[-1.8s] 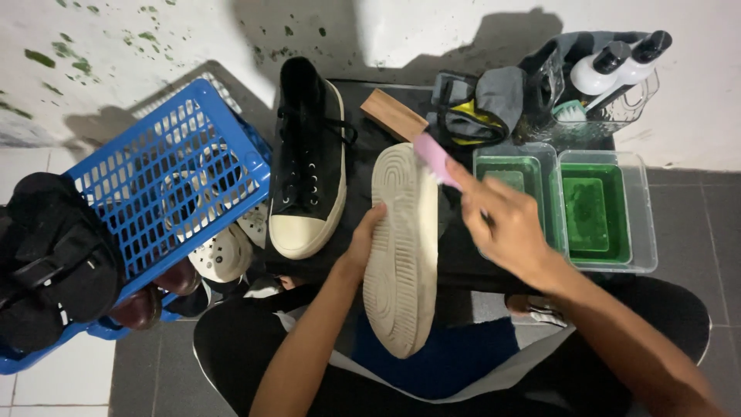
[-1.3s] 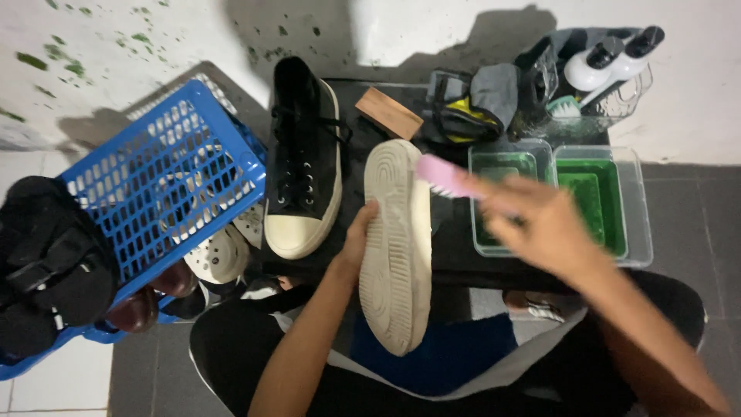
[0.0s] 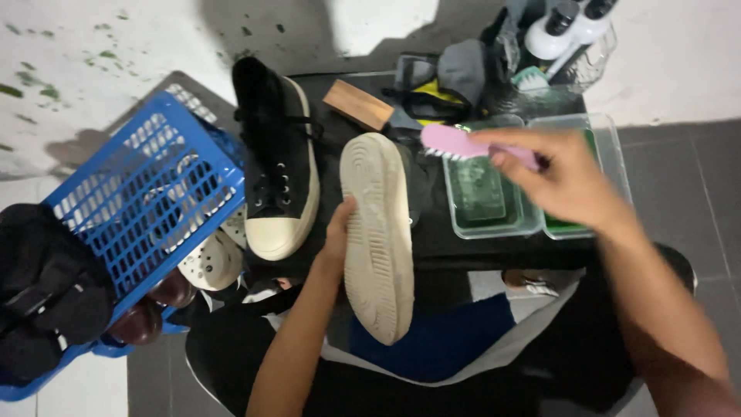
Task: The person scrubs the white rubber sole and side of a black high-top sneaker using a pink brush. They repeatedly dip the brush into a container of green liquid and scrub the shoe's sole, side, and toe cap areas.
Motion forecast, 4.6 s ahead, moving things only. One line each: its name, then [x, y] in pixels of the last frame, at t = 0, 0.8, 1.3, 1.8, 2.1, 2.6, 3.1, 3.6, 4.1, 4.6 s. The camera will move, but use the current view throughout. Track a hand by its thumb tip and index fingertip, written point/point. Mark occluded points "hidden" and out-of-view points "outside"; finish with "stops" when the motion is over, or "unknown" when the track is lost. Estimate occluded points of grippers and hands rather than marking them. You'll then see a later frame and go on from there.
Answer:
pink scrub brush: [475, 146] [395, 230] [399, 213] [398, 204] [393, 158] [390, 160] [387, 202] [388, 219] [391, 198] [388, 212]
left hand: [348, 196]/[379, 193] [336, 189]/[366, 186] [336, 195]/[371, 192] [337, 187]/[369, 186] [345, 197]/[376, 194] [349, 194]/[376, 191] [345, 192]/[375, 188] [344, 190]/[376, 187] [333, 185]/[363, 179] [331, 190]/[365, 182]
right hand: [495, 162]/[472, 140] [422, 231]/[398, 224] [421, 222]/[402, 208] [420, 221]/[400, 202] [416, 184]/[396, 157] [416, 183]/[395, 157] [417, 215]/[398, 197] [420, 232]/[396, 213] [418, 241]/[394, 197] [417, 242]/[391, 214]

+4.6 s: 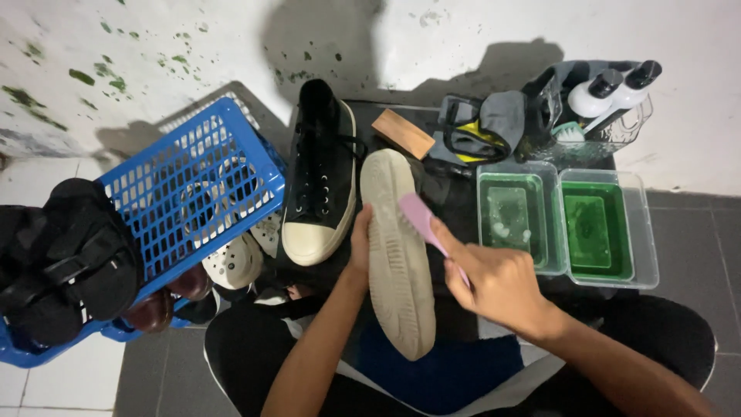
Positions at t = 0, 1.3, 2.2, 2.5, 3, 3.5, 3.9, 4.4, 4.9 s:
black high-top sneaker with white sole: [397, 254] [400, 251] [403, 255] [404, 255] [406, 252] [408, 248] [411, 239] [408, 235] [403, 234]
pink scrub brush: [430, 231] [441, 258] [488, 213] [471, 213] [447, 238] [454, 230] [452, 206] [455, 238] [468, 251]
left hand: [368, 205]/[398, 203] [365, 201]/[395, 200] [374, 205]/[405, 207] [373, 206]/[403, 203] [373, 202]/[406, 199] [380, 201]/[407, 198] [377, 191]/[412, 190] stops
right hand: [454, 263]/[432, 233] [467, 281]/[442, 263] [516, 240]/[501, 208] [491, 235]/[473, 213] [461, 244]/[451, 245] [467, 248]/[470, 251] [465, 221]/[456, 224] [467, 254]/[470, 261] [480, 267]/[460, 237]

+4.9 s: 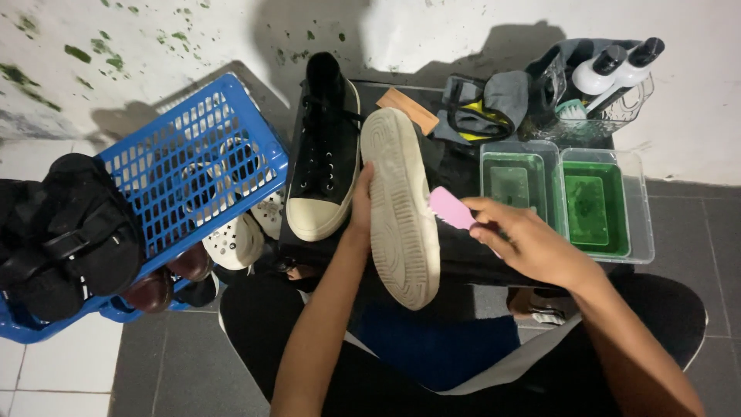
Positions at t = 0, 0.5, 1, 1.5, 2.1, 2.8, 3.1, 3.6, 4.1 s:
pink scrub brush: [465, 219] [453, 211] [454, 200] [468, 260] [467, 245] [467, 257] [447, 207] [469, 276] [464, 224]
left hand: [375, 160]/[409, 162] [370, 162]/[401, 164] [374, 166]/[406, 167] [366, 164]/[389, 158] [375, 160]/[401, 156] [382, 163]/[406, 155] [381, 159]/[417, 159] [377, 159]/[405, 157] [377, 160]/[405, 159]
right hand: [477, 235]/[457, 206] [457, 216]/[458, 221] [458, 206]/[467, 208] [477, 284]/[472, 239] [468, 266]/[465, 263] [478, 284]/[469, 263] [460, 230]/[449, 216] [481, 294]/[472, 285] [472, 249]/[467, 236]

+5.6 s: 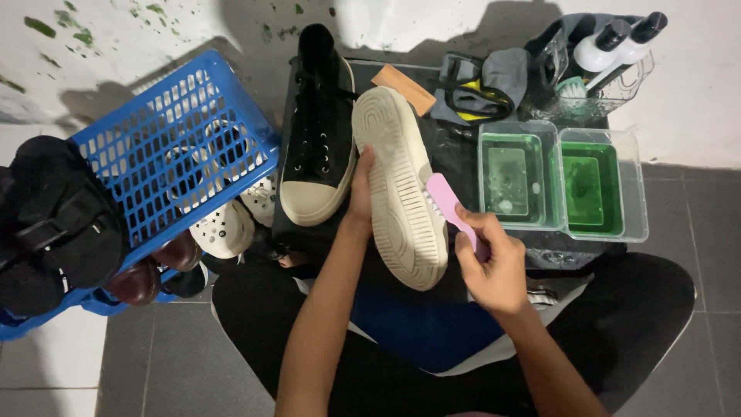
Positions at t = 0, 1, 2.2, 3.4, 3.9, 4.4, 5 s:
pink scrub brush: [454, 212] [451, 211] [462, 267] [456, 239] [452, 217] [465, 259] [451, 193]
right hand: [465, 237]/[459, 223] [462, 235]/[456, 214] [468, 288]/[465, 279] [465, 262]/[460, 241] [458, 242]/[454, 223] [471, 278]/[468, 260] [459, 212]/[453, 204]

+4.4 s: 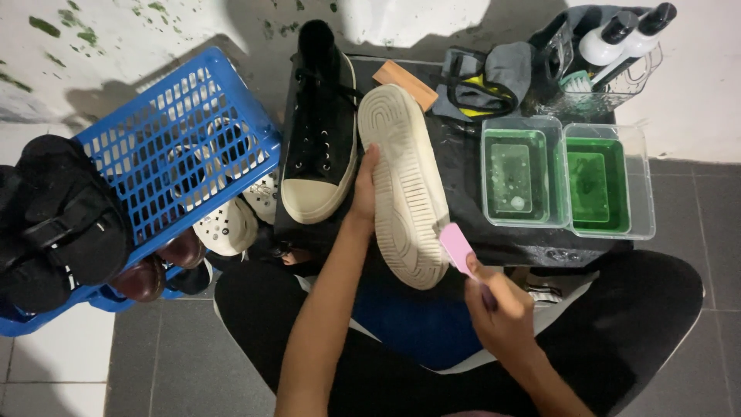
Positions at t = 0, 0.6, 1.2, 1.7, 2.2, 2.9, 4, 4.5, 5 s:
pink scrub brush: [465, 261] [451, 193] [468, 266] [463, 236] [459, 221] [460, 244] [469, 262] [451, 202] [458, 244]
right hand: [472, 280]/[468, 262] [460, 213]/[453, 204] [472, 287]/[469, 263] [471, 256]/[466, 237] [463, 245]/[462, 238] [468, 268]/[465, 249] [476, 281]/[470, 273] [459, 224]/[451, 210] [467, 269]/[463, 243]

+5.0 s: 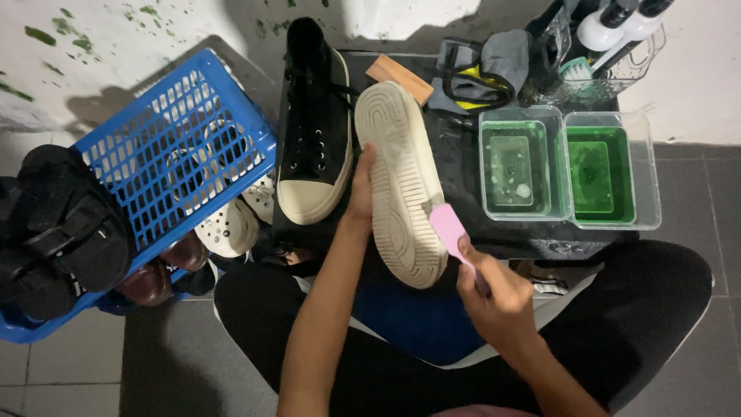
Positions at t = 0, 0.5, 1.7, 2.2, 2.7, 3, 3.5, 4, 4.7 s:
black high-top sneaker with white sole: [402, 184] [401, 184] [401, 187] [400, 189] [394, 189] [397, 196] [408, 199] [407, 199] [407, 193]
pink scrub brush: [456, 243] [456, 241] [464, 258] [460, 249] [456, 248] [459, 254] [469, 253] [464, 251] [466, 247]
left hand: [370, 145]/[400, 139] [371, 144]/[404, 141] [372, 143]/[402, 141] [370, 144]/[398, 144] [364, 147]/[400, 148] [367, 153]/[398, 153] [379, 158]/[409, 157] [379, 160]/[409, 157] [379, 149]/[406, 149]
right hand: [466, 268]/[461, 242] [465, 260]/[458, 239] [471, 277]/[466, 249] [470, 270]/[464, 247] [467, 268]/[461, 246] [470, 275]/[461, 252] [477, 273]/[473, 250] [475, 273]/[466, 256] [475, 270]/[469, 245]

